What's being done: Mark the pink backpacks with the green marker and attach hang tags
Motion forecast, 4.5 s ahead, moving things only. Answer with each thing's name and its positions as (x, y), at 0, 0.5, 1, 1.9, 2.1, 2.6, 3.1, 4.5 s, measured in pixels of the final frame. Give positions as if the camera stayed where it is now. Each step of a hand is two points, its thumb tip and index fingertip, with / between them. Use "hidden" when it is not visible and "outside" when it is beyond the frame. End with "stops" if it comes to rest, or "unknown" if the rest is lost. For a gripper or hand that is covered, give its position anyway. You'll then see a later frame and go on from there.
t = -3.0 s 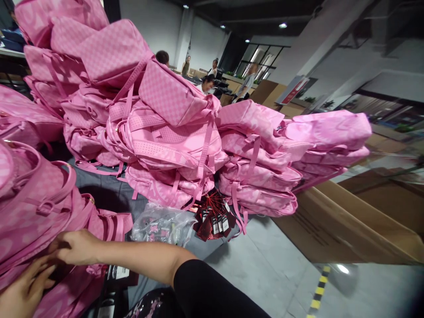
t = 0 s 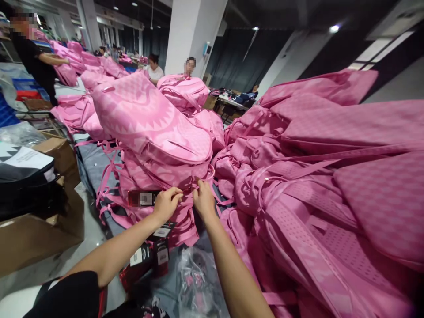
black and red hang tag with barcode: hidden (166, 210) (178, 202) (181, 191) (183, 194) (184, 197) (188, 198) (189, 193)
left hand: (180, 195)/(183, 194) (188, 184)/(191, 187) (181, 193)/(185, 183) (188, 182)/(190, 184) (187, 183)/(192, 185) (183, 187)/(187, 190) (185, 188)/(189, 191) (191, 184)/(191, 185)
right hand: (197, 190)/(195, 179) (195, 185)/(192, 183) (202, 172)/(204, 176) (194, 177)/(194, 183) (194, 181)/(193, 185) (192, 187)/(191, 190) (193, 187)/(192, 188) (195, 182)/(196, 180)

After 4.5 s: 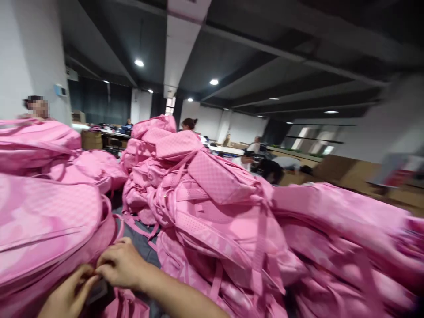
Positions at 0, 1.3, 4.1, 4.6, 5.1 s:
black and red hang tag with barcode: (97, 291) (101, 286) (95, 308) stops
left hand: (95, 272)/(97, 270) (92, 276)/(98, 279) outside (88, 294)/(95, 284) (75, 255)/(84, 246)
right hand: (98, 266)/(99, 260) (104, 266)/(102, 268) unknown

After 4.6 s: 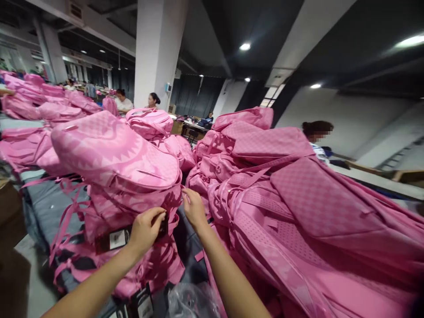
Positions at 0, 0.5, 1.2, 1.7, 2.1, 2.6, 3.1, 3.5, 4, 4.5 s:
black and red hang tag with barcode: (161, 224) hidden hidden hidden (158, 222) (155, 213) (152, 214) (151, 211) stops
left hand: (162, 215)/(165, 213) (157, 193)/(161, 192) (153, 196)/(158, 193) (158, 194)/(163, 194) (161, 205)/(162, 194) (150, 205)/(153, 200) (152, 201)/(160, 201) (155, 196)/(159, 201) (155, 199)/(156, 206) (152, 203)/(154, 208)

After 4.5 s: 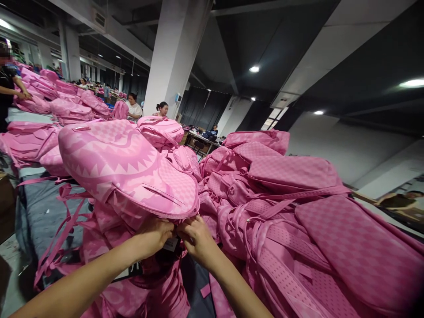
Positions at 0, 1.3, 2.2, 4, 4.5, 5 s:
black and red hang tag with barcode: (171, 243) (172, 245) (177, 237) (170, 233) (173, 238) (173, 238)
left hand: (169, 233)/(171, 239) (176, 234)/(178, 237) (179, 230)/(182, 234) unknown
right hand: (182, 234)/(177, 237) (185, 232)/(182, 234) (189, 229)/(188, 231) (188, 243)/(187, 234) outside outside

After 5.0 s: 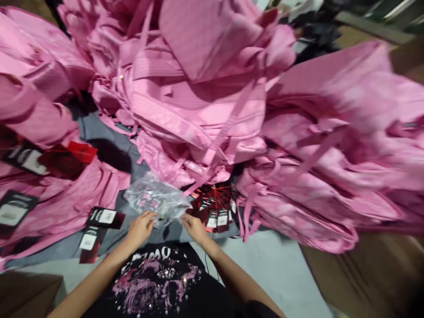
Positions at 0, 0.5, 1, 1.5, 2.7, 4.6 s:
black and red hang tag with barcode: hidden hidden hidden (269, 216) hidden (366, 291)
left hand: (154, 219)/(157, 216) (205, 217)/(203, 214) (241, 203)/(236, 196) (282, 226)/(267, 216) (352, 276)/(346, 272) (366, 284)/(358, 276)
right hand: (188, 220)/(186, 220) (219, 202)/(222, 201) (230, 209)/(231, 206) (309, 250)/(304, 248) (355, 264)/(348, 261) (409, 281)/(390, 277)

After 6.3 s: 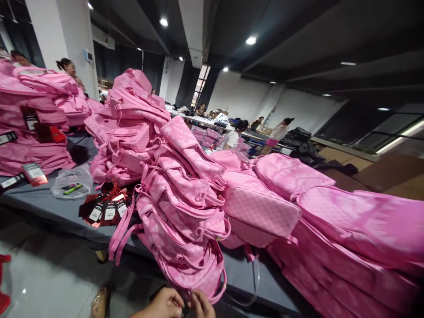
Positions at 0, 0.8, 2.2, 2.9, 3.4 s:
left hand: (183, 311)/(180, 308) (184, 301)/(181, 306) (174, 311)/(177, 310) (178, 316)/(180, 314) (178, 315)/(180, 317)
right hand: (191, 294)/(189, 294) (185, 300)/(187, 303) unknown

